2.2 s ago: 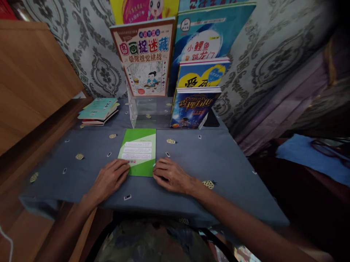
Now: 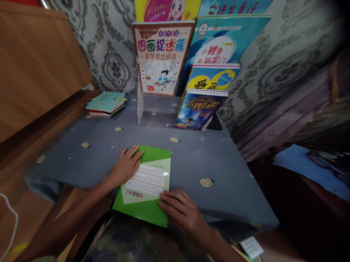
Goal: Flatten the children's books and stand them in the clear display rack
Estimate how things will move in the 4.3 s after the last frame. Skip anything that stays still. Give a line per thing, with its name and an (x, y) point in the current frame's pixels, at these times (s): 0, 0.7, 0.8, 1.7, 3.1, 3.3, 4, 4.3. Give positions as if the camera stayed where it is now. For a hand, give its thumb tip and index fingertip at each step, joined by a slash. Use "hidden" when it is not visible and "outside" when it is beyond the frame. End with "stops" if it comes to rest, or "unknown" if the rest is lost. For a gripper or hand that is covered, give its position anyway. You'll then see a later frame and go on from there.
green picture puzzle book: (145, 182) (155, 133) (157, 128) (158, 127) (156, 128) (156, 130) (154, 139) (156, 145)
left hand: (139, 160)/(144, 151) (138, 131)/(141, 128) (145, 131)/(145, 127) (147, 126)/(149, 126) (148, 131)/(149, 130) (146, 127)/(148, 130) (140, 124)/(142, 125) (144, 129)/(143, 124)
right hand: (166, 211)/(156, 203) (179, 127)/(175, 128) (177, 126)/(173, 125) (170, 134)/(169, 135) (168, 136)/(167, 135) (168, 136)/(166, 136) (168, 136)/(168, 143) (171, 135)/(170, 140)

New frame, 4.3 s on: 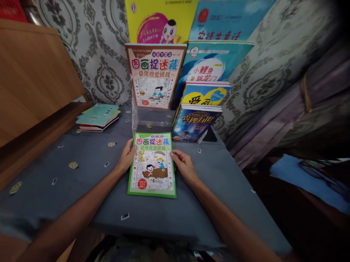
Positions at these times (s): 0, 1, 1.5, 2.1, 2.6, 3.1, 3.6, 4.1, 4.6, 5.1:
left hand: (140, 146)/(137, 139) (138, 153)/(138, 147) (138, 151)/(140, 147) (152, 151)/(159, 148) (161, 150)/(167, 146) (161, 149)/(168, 146) (161, 151)/(170, 147) (162, 152)/(170, 150) (161, 152)/(170, 149) (161, 157)/(172, 154)
right hand: (168, 152)/(167, 156) (166, 160)/(162, 154) (167, 161)/(163, 156) (167, 161)/(165, 158) (167, 161)/(166, 158) (168, 161)/(167, 155) (169, 160)/(166, 155) (169, 159)/(165, 158) (169, 159)/(165, 158) (175, 157)/(167, 151)

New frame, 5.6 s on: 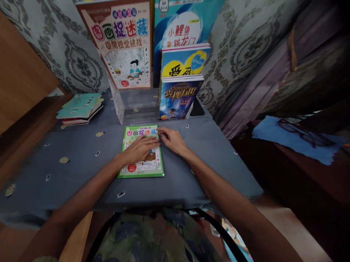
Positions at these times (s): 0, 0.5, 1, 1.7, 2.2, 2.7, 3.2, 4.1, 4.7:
left hand: (150, 149)/(161, 146) (149, 170)/(164, 170) (150, 183)/(163, 177) (131, 192)/(142, 175) (116, 188)/(128, 173) (122, 152)/(129, 147) (126, 133)/(131, 132) (137, 137)/(137, 129) (132, 136)/(132, 129)
right hand: (162, 136)/(154, 129) (162, 136)/(154, 130) (161, 137)/(154, 131) (161, 138)/(154, 133) (161, 138)/(154, 134) (161, 137)/(153, 133) (161, 137)/(154, 134) (152, 137)/(152, 128) (144, 152)/(146, 139)

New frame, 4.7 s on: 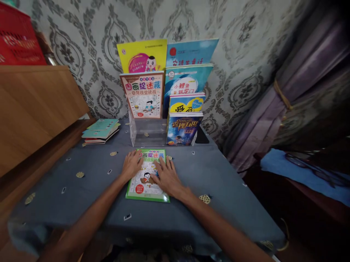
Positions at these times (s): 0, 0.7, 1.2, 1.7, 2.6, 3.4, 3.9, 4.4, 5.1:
green picture puzzle book: (149, 173) (150, 175) (147, 159) (151, 151) (146, 139) (145, 84) (143, 91) (145, 95) (145, 96)
left hand: (142, 157)/(142, 151) (142, 151)/(142, 152) (126, 136)/(137, 140) (126, 143)/(138, 145) (132, 143)/(134, 137) (129, 93)/(129, 83) (130, 98)/(129, 93) (131, 102)/(129, 97) (129, 99)/(130, 96)
right hand: (152, 174)/(155, 161) (153, 171)/(156, 158) (161, 151)/(160, 149) (164, 158)/(164, 153) (163, 143)/(160, 144) (163, 90)/(160, 91) (160, 96)/(159, 94) (162, 95)/(162, 77) (159, 102)/(156, 93)

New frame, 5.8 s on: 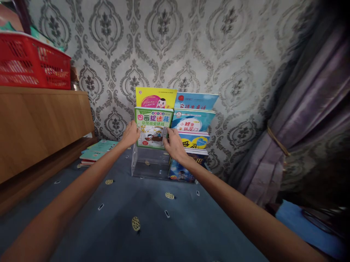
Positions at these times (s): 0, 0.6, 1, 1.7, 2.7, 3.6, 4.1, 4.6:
teal paperback book: (100, 150) (100, 150) (102, 149) (96, 181) (111, 212) (151, 221) stops
left hand: (137, 129)/(138, 126) (123, 152)/(123, 144) (107, 161)/(106, 153) (116, 204)/(110, 204) (111, 193)/(110, 181) (145, 199)/(149, 189) stops
right hand: (165, 138)/(162, 128) (156, 181)/(147, 172) (157, 196)/(150, 195) (157, 200)/(150, 200) (157, 201)/(150, 200) (152, 208)/(148, 194) (151, 209)/(154, 190) (153, 210)/(156, 191)

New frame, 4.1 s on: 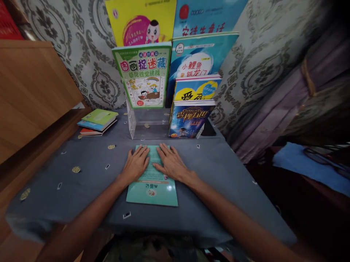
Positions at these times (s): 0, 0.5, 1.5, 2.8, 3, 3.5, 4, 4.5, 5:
teal paperback book: (153, 174) (152, 172) (152, 176) (153, 195) (154, 195) (152, 187) (152, 167) stops
left hand: (147, 157)/(150, 149) (147, 157)/(151, 150) (152, 178)/(155, 165) (173, 175)/(174, 165) (174, 174)/(175, 166) (170, 171)/(173, 160) (166, 154)/(168, 146) (167, 179)/(172, 171) (165, 202)/(172, 195)
right hand: (153, 164)/(155, 149) (156, 165)/(157, 149) (164, 207)/(154, 187) (172, 231)/(158, 218) (172, 230)/(158, 217) (164, 220)/(157, 209) (162, 195)/(157, 182) (179, 173)/(172, 164) (174, 180)/(165, 173)

